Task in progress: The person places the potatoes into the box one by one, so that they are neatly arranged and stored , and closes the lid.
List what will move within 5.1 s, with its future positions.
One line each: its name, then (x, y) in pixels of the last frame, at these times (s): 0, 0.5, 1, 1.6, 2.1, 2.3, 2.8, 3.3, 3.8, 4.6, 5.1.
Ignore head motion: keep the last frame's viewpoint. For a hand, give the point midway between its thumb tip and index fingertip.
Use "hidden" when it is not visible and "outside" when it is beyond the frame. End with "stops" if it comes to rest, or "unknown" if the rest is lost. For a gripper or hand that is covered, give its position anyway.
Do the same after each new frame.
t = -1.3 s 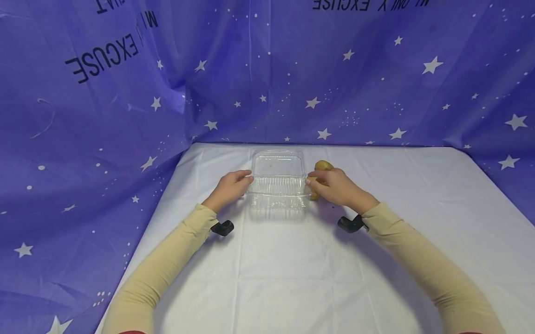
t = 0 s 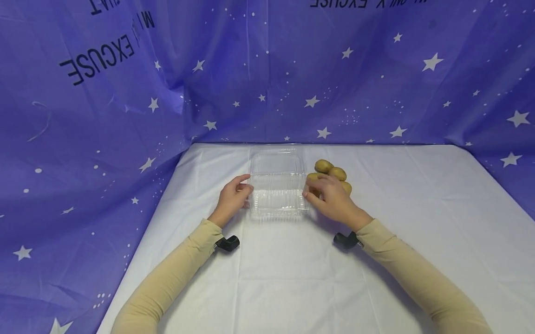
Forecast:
right hand: (306, 194) (304, 190) (306, 192) (307, 193) (316, 187) (326, 182) (344, 178) (343, 184) stops

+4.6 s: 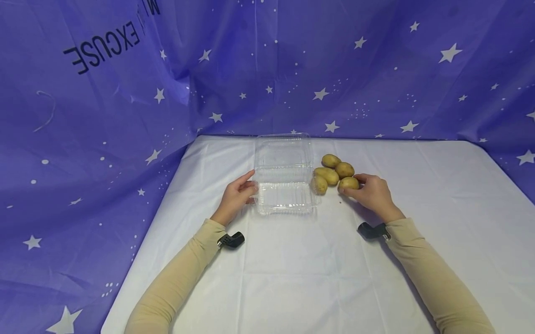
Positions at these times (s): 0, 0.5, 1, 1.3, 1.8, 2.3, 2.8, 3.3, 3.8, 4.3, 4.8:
round yellow potato: (349, 186) (350, 184) (351, 182) (351, 181) (349, 180) (341, 172) (325, 169) (309, 171) (292, 176) (276, 184) (271, 191)
right hand: (349, 185) (349, 183) (350, 181) (349, 181) (349, 179) (339, 171) (322, 169) (307, 171) (289, 175) (274, 183) (268, 190)

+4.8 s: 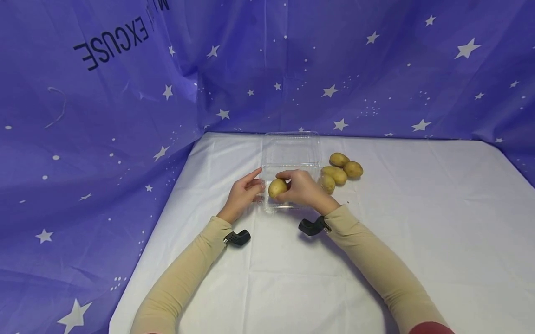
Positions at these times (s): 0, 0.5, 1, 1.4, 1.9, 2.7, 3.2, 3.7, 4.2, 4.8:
right hand: (275, 189) (272, 192) (272, 192) (271, 192) (276, 189) (330, 157) (356, 153) (356, 163) (352, 168) (350, 169)

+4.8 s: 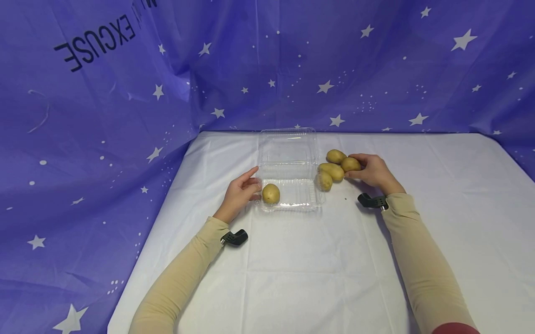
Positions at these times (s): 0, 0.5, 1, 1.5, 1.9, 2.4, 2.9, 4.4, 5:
round brownish potato: (351, 165) (353, 164) (356, 159) (350, 154) (338, 156) (322, 163) (308, 173) (293, 190) (288, 194)
right hand: (347, 165) (349, 165) (352, 160) (345, 155) (334, 155) (318, 164) (304, 174) (289, 191) (290, 193)

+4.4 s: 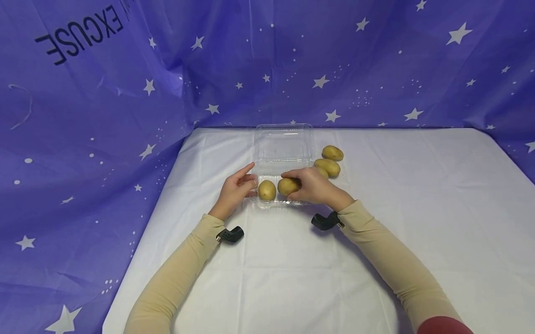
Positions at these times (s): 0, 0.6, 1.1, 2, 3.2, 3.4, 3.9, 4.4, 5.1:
right hand: (285, 188) (286, 189) (285, 187) (323, 145) (341, 144) (341, 144) (335, 148) stops

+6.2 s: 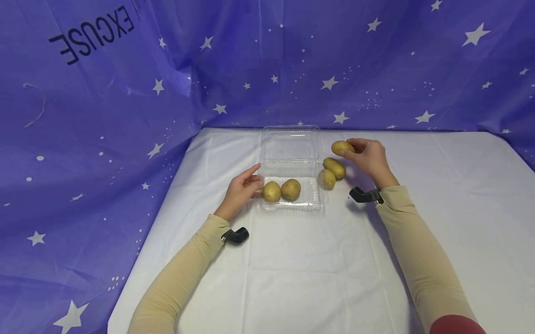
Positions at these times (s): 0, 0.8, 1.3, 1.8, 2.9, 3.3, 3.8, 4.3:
oval yellow potato: (343, 148) (312, 159) (299, 171) (294, 175) (291, 174) (276, 177) stops
right hand: (343, 146) (313, 157) (299, 169) (294, 174) (291, 174) (293, 173) (303, 163) (322, 149)

